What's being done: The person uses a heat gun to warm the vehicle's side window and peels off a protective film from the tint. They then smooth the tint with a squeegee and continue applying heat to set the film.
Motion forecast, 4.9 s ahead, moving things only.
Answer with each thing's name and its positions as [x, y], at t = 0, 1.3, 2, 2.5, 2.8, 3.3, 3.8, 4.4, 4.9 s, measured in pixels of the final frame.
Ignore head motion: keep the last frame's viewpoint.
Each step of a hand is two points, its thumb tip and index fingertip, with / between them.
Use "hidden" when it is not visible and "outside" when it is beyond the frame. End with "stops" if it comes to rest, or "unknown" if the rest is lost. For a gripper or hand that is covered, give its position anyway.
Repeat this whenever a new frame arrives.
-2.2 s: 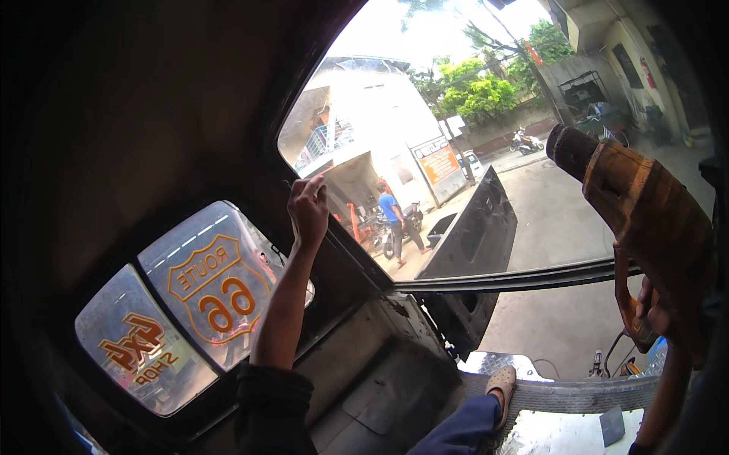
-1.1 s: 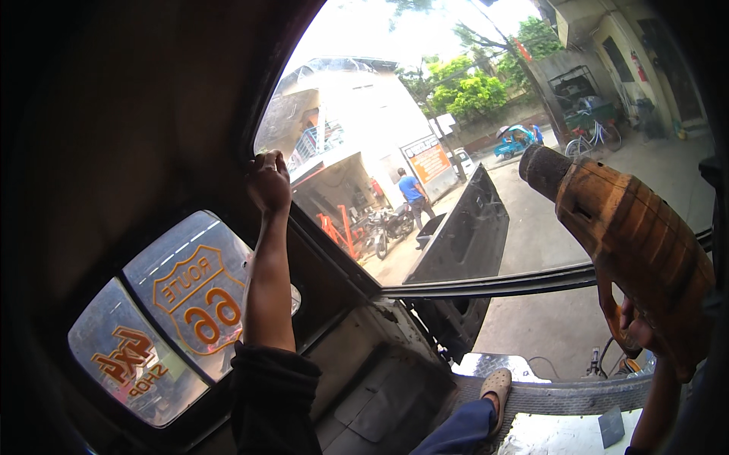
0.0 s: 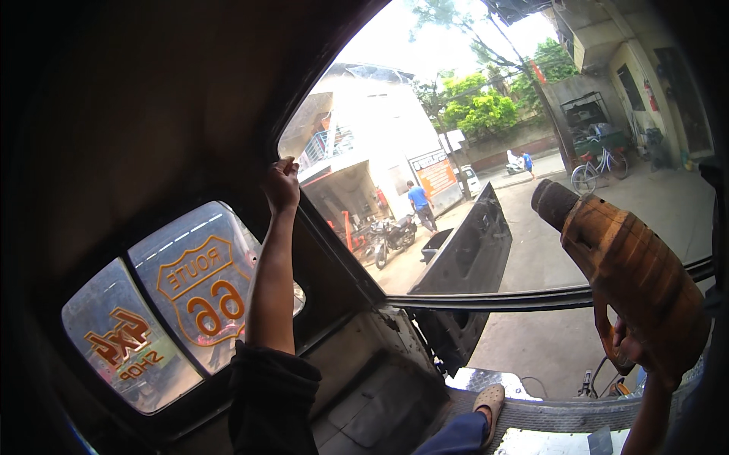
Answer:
orange heat gun: [633, 267] [639, 262] [634, 268] [639, 265] [637, 267] [634, 268] [642, 264] [646, 267] [650, 250]
left hand: [295, 164]/[291, 158] [296, 159]/[294, 159] [299, 143]/[294, 136] [311, 141]/[305, 132] [324, 134]/[314, 118] [336, 138]/[334, 123] [353, 121]/[339, 91] [357, 120]/[338, 92] [363, 120]/[345, 93]
right hand: [621, 349]/[625, 332] [631, 341]/[628, 328] [633, 330]/[628, 319] [628, 324]/[633, 314] [618, 341]/[618, 316] [621, 345]/[617, 323] [628, 332]/[630, 322] [629, 336]/[635, 326] [623, 350]/[623, 329]

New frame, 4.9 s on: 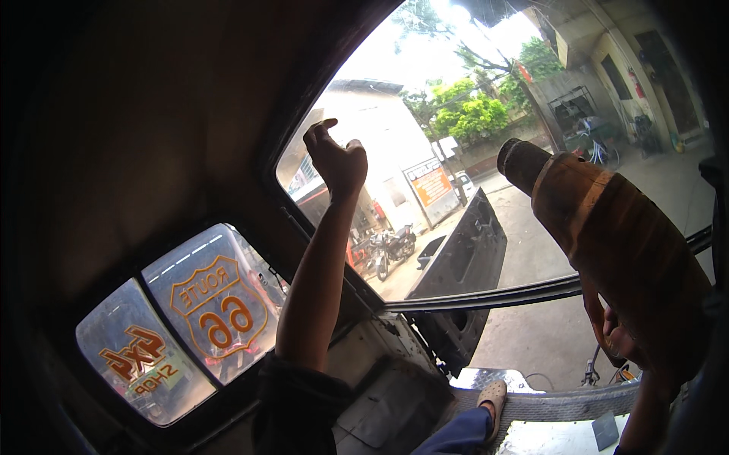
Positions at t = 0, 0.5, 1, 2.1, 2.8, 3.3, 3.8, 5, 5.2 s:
orange heat gun: [624, 237] [648, 219] [657, 206] [658, 203] [670, 207] stops
left hand: [348, 146]/[331, 123] [384, 130]/[377, 117] [374, 120]/[376, 121] [332, 117]/[344, 95] [354, 116]/[357, 111] [342, 131]/[346, 128] [343, 142]/[344, 139] [323, 145]/[334, 135] [334, 140]/[330, 132]
right hand: [606, 333]/[605, 313] [630, 318]/[633, 285] [648, 311]/[646, 271] [651, 304]/[650, 261] [668, 301]/[666, 264] [678, 299]/[672, 262] stops

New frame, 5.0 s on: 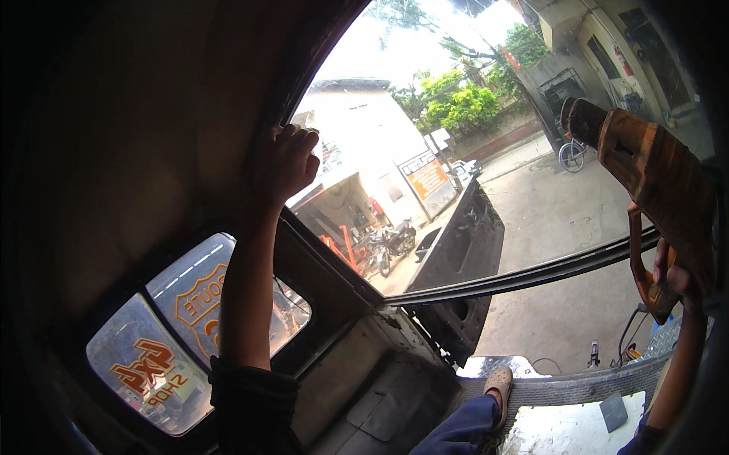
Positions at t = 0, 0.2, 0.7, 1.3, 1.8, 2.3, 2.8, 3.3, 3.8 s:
orange heat gun: [660, 179] [659, 179] [654, 184] [653, 183] [655, 178] [643, 181] [651, 191] [670, 179] [665, 188]
left hand: [306, 150]/[315, 139] [317, 144]/[312, 136] [307, 123]/[301, 110] [293, 136]/[301, 126] [400, 380]/[388, 384] outside [351, 130]/[343, 107] [356, 141]/[343, 120] [354, 144]/[336, 125]
right hand: [665, 274]/[661, 233] [667, 273]/[661, 232] [661, 278]/[656, 236] [661, 277]/[658, 235] [662, 271]/[658, 232] [654, 271]/[644, 229] [657, 276]/[651, 244] [673, 276]/[668, 236] [668, 276]/[661, 238]

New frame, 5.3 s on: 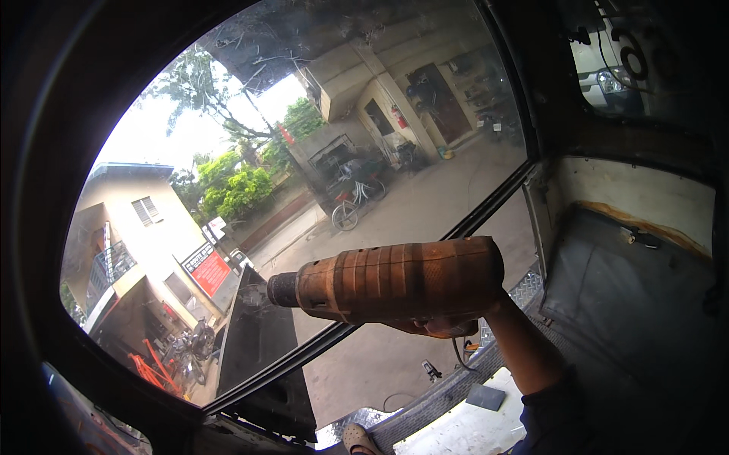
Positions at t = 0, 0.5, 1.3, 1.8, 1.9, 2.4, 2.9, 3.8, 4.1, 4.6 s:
orange heat gun: [393, 282] [445, 408] [440, 410] [427, 414] [425, 420] [434, 435] outside outside outside [469, 451]
left hand: outside outside outside/[411, 454] outside outside outside outside outside outside [378, 446]/[373, 437]
right hand: [426, 311]/[411, 281] [469, 415]/[462, 411] [473, 422]/[459, 409] [462, 422]/[452, 402] [464, 427]/[450, 404] [478, 436]/[447, 423] [484, 445]/[460, 450] [499, 442]/[492, 441] [487, 434]/[479, 429] [511, 393]/[511, 384]

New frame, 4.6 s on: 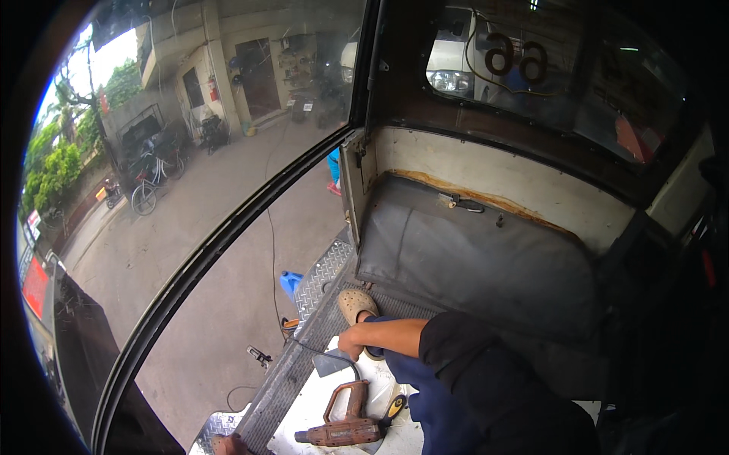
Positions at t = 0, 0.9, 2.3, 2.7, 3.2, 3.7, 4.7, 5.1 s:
left hand: [254, 453]/[243, 444] [278, 454]/outside outside outside outside outside outside/[280, 452] outside/[283, 450]
right hand: [356, 360]/[352, 351] [358, 347]/[349, 335] [359, 359]/[351, 350] [353, 359]/[347, 350] [354, 358]/[348, 348] [355, 356]/[352, 346] [128, 233]/[106, 242] [136, 229]/[110, 239]

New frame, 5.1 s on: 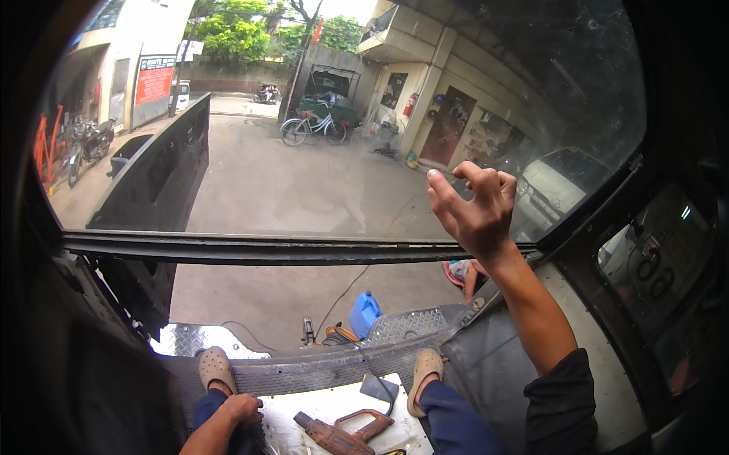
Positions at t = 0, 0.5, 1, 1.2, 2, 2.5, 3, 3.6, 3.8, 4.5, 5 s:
left hand: [261, 416]/[259, 408] [260, 419]/[255, 412] [259, 419]/[255, 411] [260, 419]/[255, 412] [255, 421]/[252, 414] [250, 420]/[248, 408] [259, 418]/[253, 413] stops
right hand: [441, 193]/[432, 179] [443, 190]/[438, 183] [449, 190]/[435, 179] [444, 191]/[440, 189] [416, 215]/[422, 224] [407, 219]/[414, 228] [405, 238]/[415, 245] [409, 223]/[417, 233] [404, 235]/[416, 241] [402, 236]/[415, 241] [445, 194]/[434, 176]

